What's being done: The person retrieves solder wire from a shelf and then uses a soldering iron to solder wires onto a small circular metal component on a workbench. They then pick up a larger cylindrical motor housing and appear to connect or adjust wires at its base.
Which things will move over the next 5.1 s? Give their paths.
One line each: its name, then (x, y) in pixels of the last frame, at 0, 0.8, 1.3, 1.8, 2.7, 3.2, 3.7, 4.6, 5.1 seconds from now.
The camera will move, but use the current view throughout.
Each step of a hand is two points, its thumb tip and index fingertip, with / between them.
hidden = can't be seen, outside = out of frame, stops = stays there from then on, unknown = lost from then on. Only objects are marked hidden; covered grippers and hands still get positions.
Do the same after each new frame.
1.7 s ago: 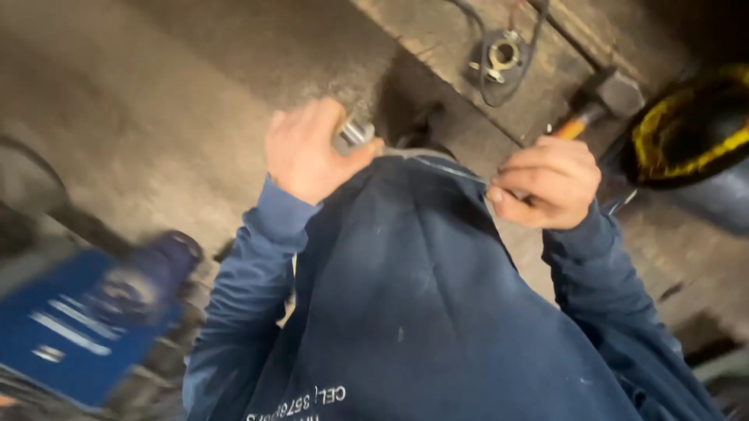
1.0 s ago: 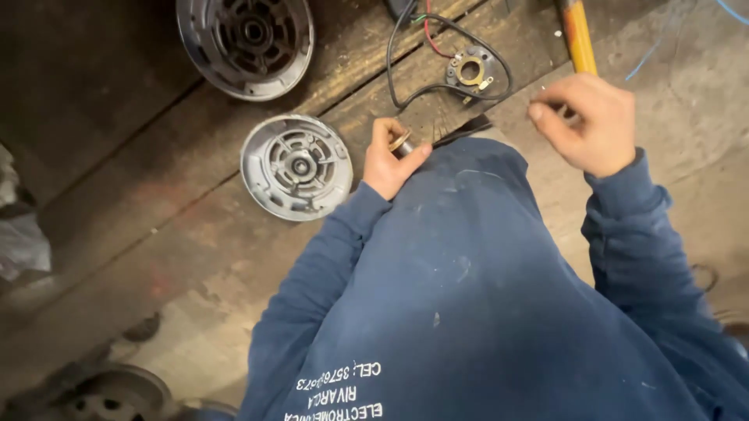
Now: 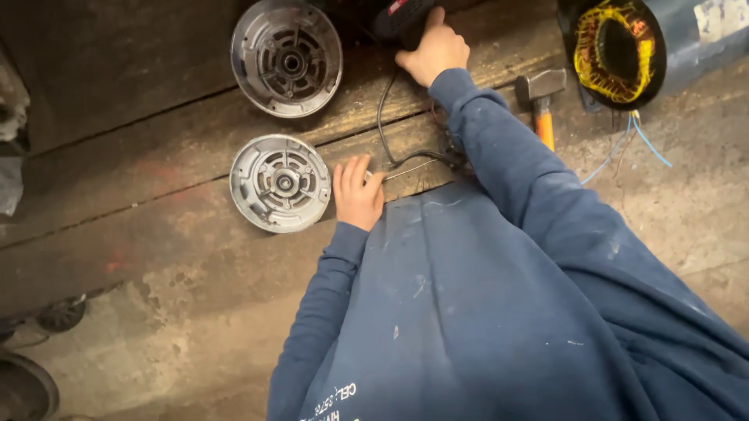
black soldering gun with red label: (406, 16) (677, 204) (708, 311) outside (698, 226) (537, 201) (542, 144) (532, 151) (558, 136)
small black and brass ring switch with red wire: (460, 144) (460, 144) (460, 144) (476, 135) (424, 132) stops
left hand: (378, 186)/(382, 174) (384, 195)/(386, 180) (442, 184)/(454, 153) (494, 174)/(481, 139) (448, 153)/(436, 109) (405, 194)/(403, 175) (432, 165)/(435, 153) (420, 171)/(422, 164) (405, 174)/(411, 161)
right hand: (403, 56)/(438, 17) (717, 224)/(704, 167) (648, 326)/(672, 280) outside (621, 248)/(645, 211) (514, 251)/(506, 215) (533, 196)/(518, 166) (529, 201)/(505, 152) (559, 186)/(527, 166)

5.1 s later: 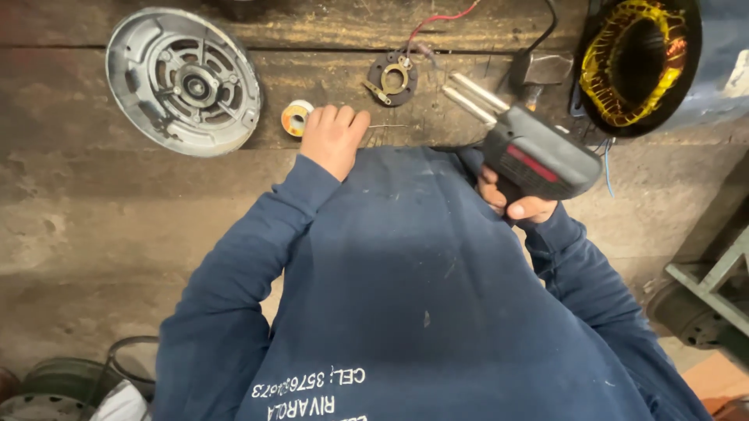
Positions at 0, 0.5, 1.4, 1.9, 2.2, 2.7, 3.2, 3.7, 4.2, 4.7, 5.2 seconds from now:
small spool of solder wire: (297, 118) (297, 120) (301, 62) (292, 54) stops
black soldering gun with red label: (538, 157) (549, 148) (586, 168) (541, 147) (539, 138) (539, 136) (539, 135) (542, 138) (535, 131) (531, 125) (528, 124)
left hand: (354, 131)/(365, 118) (353, 131)/(360, 121) (380, 43)/(385, 34) (368, 47)/(368, 43) (362, 43)/(362, 43) (364, 40)/(363, 36) (364, 40)/(365, 36) (360, 31)/(361, 28) (366, 39)/(365, 36) (368, 44)/(365, 41) (370, 44)/(367, 43)
right hand: (516, 215)/(492, 176) (530, 207)/(505, 173) (569, 220)/(535, 192) (543, 192)/(501, 177) (545, 183)/(505, 168) (543, 184)/(503, 168) (542, 183)/(504, 167) (542, 187)/(505, 168) (536, 178)/(499, 164) (532, 172)/(494, 159) (528, 170)/(492, 156)

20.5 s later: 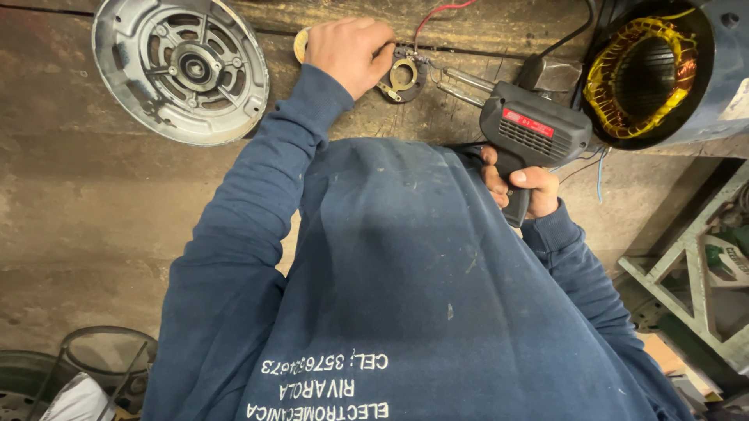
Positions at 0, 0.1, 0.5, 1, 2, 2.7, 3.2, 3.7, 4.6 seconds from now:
left hand: (391, 44)/(383, 43) (390, 44)/(383, 44) (390, 43)/(381, 42) (391, 45)/(382, 44) (391, 45)/(384, 43) (376, 15)/(374, 4) (440, 24)/(433, 10) (441, 23)/(435, 13) (426, 20)/(418, 12)
right hand: (521, 176)/(491, 158) (522, 177)/(491, 158) (521, 177)/(492, 158) (521, 178)/(491, 158) (522, 177)/(491, 158) (519, 179)/(491, 160) (518, 184)/(487, 162) (513, 192)/(485, 167) (512, 188)/(484, 165)

